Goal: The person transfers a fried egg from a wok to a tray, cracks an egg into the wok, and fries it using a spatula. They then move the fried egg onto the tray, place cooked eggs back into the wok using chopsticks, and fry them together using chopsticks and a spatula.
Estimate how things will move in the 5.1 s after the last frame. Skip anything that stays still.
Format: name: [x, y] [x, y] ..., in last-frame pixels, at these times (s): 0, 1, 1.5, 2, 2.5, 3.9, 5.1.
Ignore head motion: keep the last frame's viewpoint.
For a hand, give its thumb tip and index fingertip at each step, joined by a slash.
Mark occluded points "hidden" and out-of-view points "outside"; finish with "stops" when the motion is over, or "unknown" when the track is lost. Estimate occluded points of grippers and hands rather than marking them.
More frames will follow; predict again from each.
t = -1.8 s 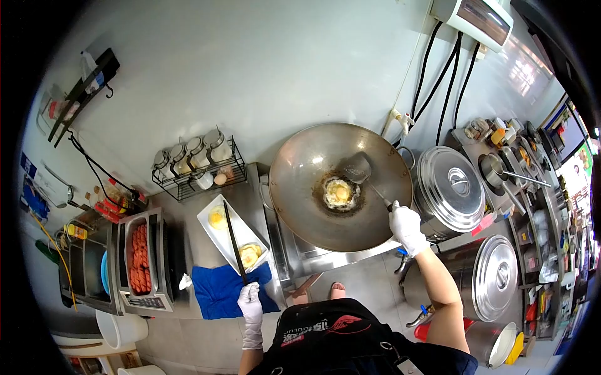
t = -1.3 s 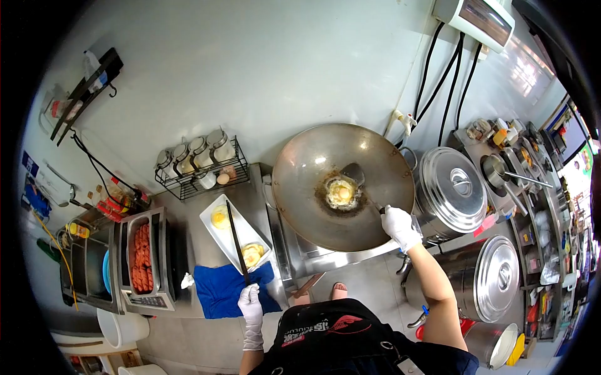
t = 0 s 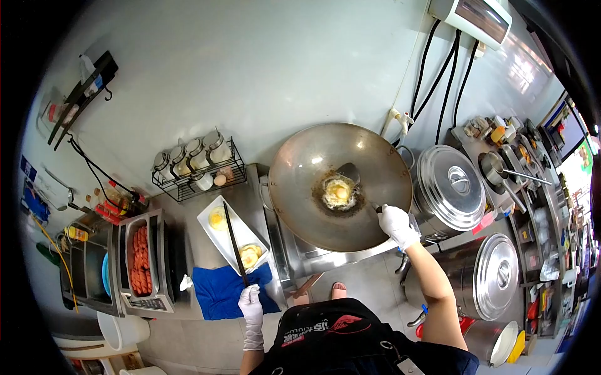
long metal spatula with dark handle: [362, 190] [374, 185] [360, 188] [363, 191] [373, 185] [368, 187] [373, 182]
right hand: [382, 212]/[385, 215] [392, 209]/[398, 207] [380, 210]/[385, 213] [387, 215]/[392, 213] [393, 209]/[397, 207] [388, 211]/[392, 209] [393, 208]/[398, 201]

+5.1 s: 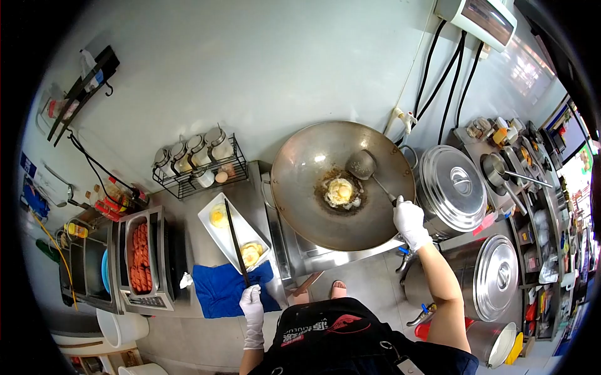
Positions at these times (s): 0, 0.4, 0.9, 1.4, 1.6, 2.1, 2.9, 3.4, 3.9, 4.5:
long metal spatula with dark handle: [377, 181] [361, 187] [361, 190] [374, 180] [369, 185] [369, 185] [377, 182] [366, 187] [369, 185] [364, 189]
right hand: [396, 208]/[401, 201] [379, 208]/[383, 208] [386, 215]/[391, 208] [395, 208]/[400, 199] [390, 207]/[392, 209] [389, 210]/[393, 206] [397, 209]/[401, 202] [386, 209]/[390, 208] [392, 214]/[397, 205] [384, 210]/[388, 210]

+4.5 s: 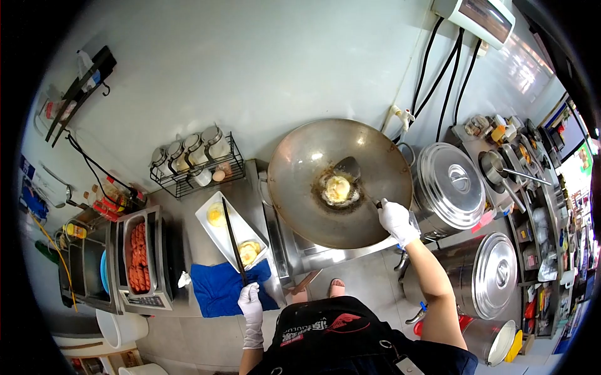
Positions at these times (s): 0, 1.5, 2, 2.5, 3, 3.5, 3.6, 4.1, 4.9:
long metal spatula with dark handle: [362, 187] [373, 183] [390, 186] [395, 192] [378, 209] [373, 211] [372, 212] [363, 210] [347, 203]
left hand: [253, 287]/[256, 285] [256, 282]/[259, 280] [261, 271]/[266, 270] [267, 269]/[270, 267] [254, 281]/[258, 279] stops
right hand: [381, 207]/[385, 208] [405, 209]/[404, 196] [417, 213]/[419, 207] [425, 212]/[432, 212] [410, 209]/[413, 202] [405, 204]/[408, 199] [403, 204]/[406, 200] [394, 206]/[396, 206] [368, 207]/[380, 205]

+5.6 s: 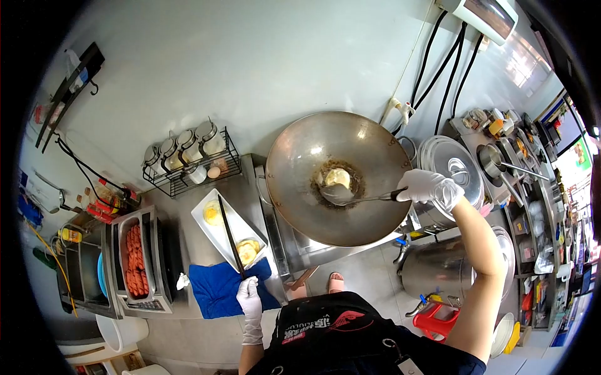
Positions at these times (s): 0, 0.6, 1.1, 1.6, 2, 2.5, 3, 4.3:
long metal spatula with dark handle: [363, 199] [388, 186] [383, 180] [372, 174] [369, 155] [341, 134] [330, 149] [341, 134]
right hand: [400, 199]/[414, 199] [416, 179]/[420, 173] [413, 171]/[414, 164] [407, 167]/[405, 163] [405, 145]/[404, 145] [362, 107]/[361, 105] [341, 114]/[341, 111] [375, 112]/[376, 109]

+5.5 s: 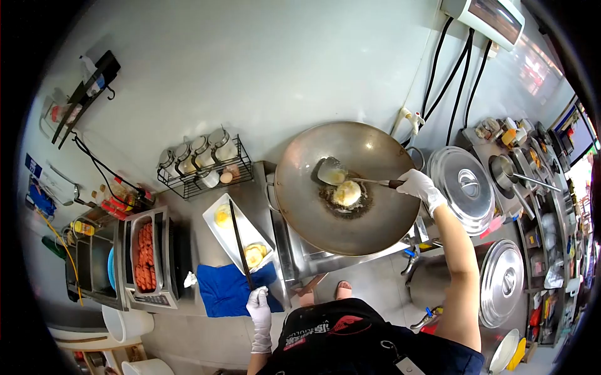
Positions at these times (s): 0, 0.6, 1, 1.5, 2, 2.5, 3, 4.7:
long metal spatula with dark handle: [359, 180] [386, 175] [399, 184] [397, 203] [389, 209] [376, 206] [364, 174] [370, 184]
fried egg: [347, 194] [347, 194] [347, 194] [347, 194] [347, 194] [343, 192] [330, 184] [344, 194]
right hand: [401, 189]/[400, 185] [427, 188]/[426, 185] [437, 186]/[438, 187] [434, 194]/[437, 193] [423, 200]/[428, 194] [411, 208]/[415, 205] [398, 161]/[406, 158] [395, 205]/[402, 204]

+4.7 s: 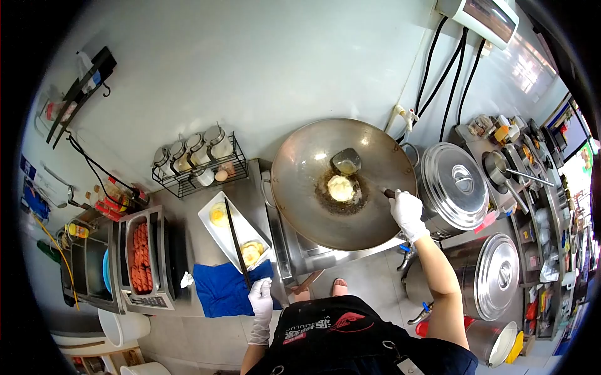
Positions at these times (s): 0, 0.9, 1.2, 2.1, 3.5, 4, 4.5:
long metal spatula with dark handle: [366, 179] [382, 180] [385, 185] [355, 177] [386, 179] [360, 180] [372, 183]
right hand: [391, 200]/[398, 198] [410, 209]/[417, 200] [414, 207]/[418, 201] [386, 198]/[389, 191] [417, 195]/[419, 196] [386, 201]/[392, 196] [402, 209]/[406, 196]

